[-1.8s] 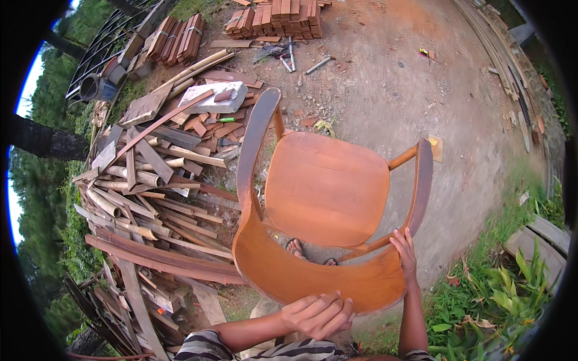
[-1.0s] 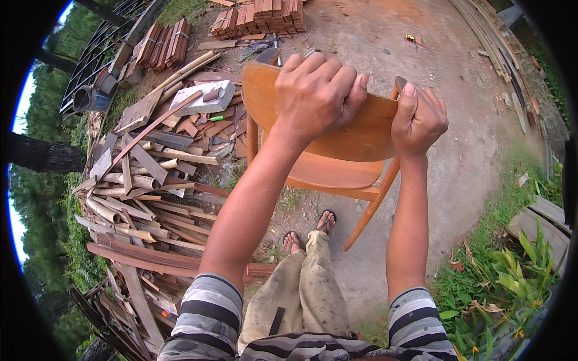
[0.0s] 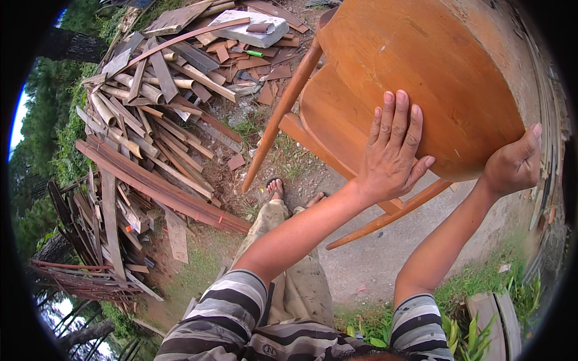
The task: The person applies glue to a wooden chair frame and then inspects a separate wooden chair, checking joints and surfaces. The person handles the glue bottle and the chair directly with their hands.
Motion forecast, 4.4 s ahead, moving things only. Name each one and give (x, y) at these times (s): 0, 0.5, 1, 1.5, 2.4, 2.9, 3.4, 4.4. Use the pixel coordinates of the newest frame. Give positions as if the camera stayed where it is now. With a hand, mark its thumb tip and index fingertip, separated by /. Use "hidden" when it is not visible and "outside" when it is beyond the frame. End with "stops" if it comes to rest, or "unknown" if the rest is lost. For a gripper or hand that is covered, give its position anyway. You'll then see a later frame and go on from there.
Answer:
wooden armchair with curved backrest: (348, 113) (324, 109) (305, 122) (329, 132) (353, 142) (355, 139) (360, 136) (365, 135)
left hand: (430, 162)/(413, 106) (414, 104)/(371, 45) (359, 106)/(332, 68) (322, 56)/(311, 43) (332, 42)/(332, 48) (329, 37)/(333, 50) (331, 33)/(326, 31) (334, 27)/(335, 35)
right hand: (537, 125)/(516, 126) (544, 143)/(517, 150) (547, 163)/(518, 163) (553, 185)/(525, 168) (558, 167)/(562, 170) (558, 145)/(557, 138) (555, 118)/(554, 112) unknown

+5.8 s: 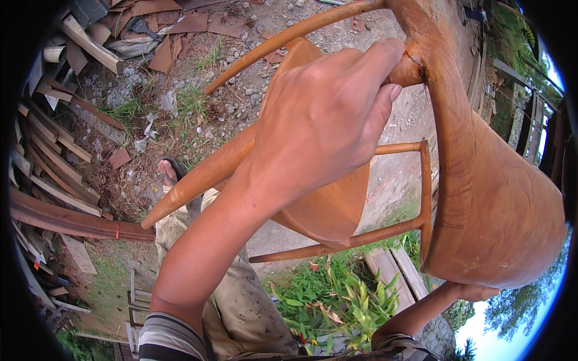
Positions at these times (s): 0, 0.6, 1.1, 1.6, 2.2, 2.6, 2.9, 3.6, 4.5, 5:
left hand: (382, 87)/(396, 52) (357, 93)/(404, 68) (357, 95)/(403, 73) (356, 93)/(400, 74) (367, 90)/(396, 65) (380, 94)/(379, 59) (382, 92)/(368, 66) (382, 92)/(371, 68) (377, 89)/(366, 67) (376, 94)/(366, 71)
right hand: (492, 264)/(497, 277) (493, 270)/(497, 276) (495, 276)/(497, 276) (495, 279)/(496, 279) (495, 271)/(497, 278) (496, 269)/(499, 275) (500, 276)/(503, 271) stops

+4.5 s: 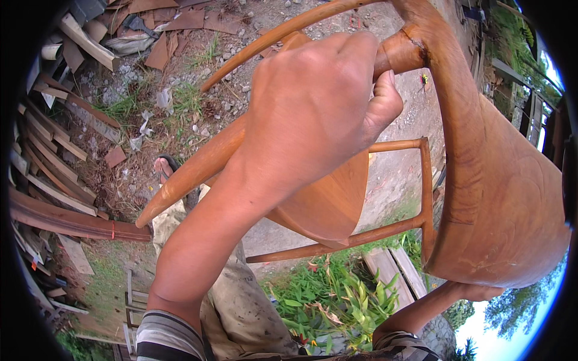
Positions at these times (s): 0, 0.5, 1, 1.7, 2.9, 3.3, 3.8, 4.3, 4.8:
left hand: (377, 76)/(365, 53) (376, 81)/(365, 58) (401, 78)/(354, 77) (405, 72)/(358, 74) (408, 69)/(363, 73) (405, 68)/(357, 74) (413, 68)/(361, 78) (402, 73)/(354, 73) (403, 72)/(353, 75)
right hand: (500, 276)/(502, 276) (500, 275)/(502, 274) (502, 277)/(506, 271) (505, 273)/(509, 267) stops

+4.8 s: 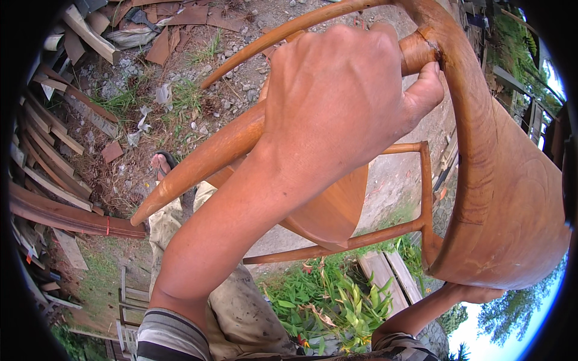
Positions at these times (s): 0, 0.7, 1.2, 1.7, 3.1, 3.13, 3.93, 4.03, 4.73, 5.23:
wooden armchair with curved backrest: (336, 203) (334, 204) (334, 208) (333, 209) (345, 205) (341, 209) (265, 118) (263, 114) (241, 114) (311, 279)
left hand: (414, 77)/(362, 77) (411, 83)/(360, 76) (417, 86)/(368, 86) (416, 89)/(369, 91) (388, 79)/(351, 74) (387, 79)/(348, 74) (411, 113)/(367, 102) (409, 115)/(366, 101) (362, 170)/(316, 151) (341, 179)/(311, 155)
right hand: (503, 278)/(507, 274) (505, 282)/(509, 268) (504, 286)/(509, 273) (504, 281)/(508, 275) (489, 290)/(484, 266) (487, 290)/(483, 268) (496, 214)/(513, 165) (482, 193)/(496, 158) (403, 251)/(404, 237) outside/(463, 329)

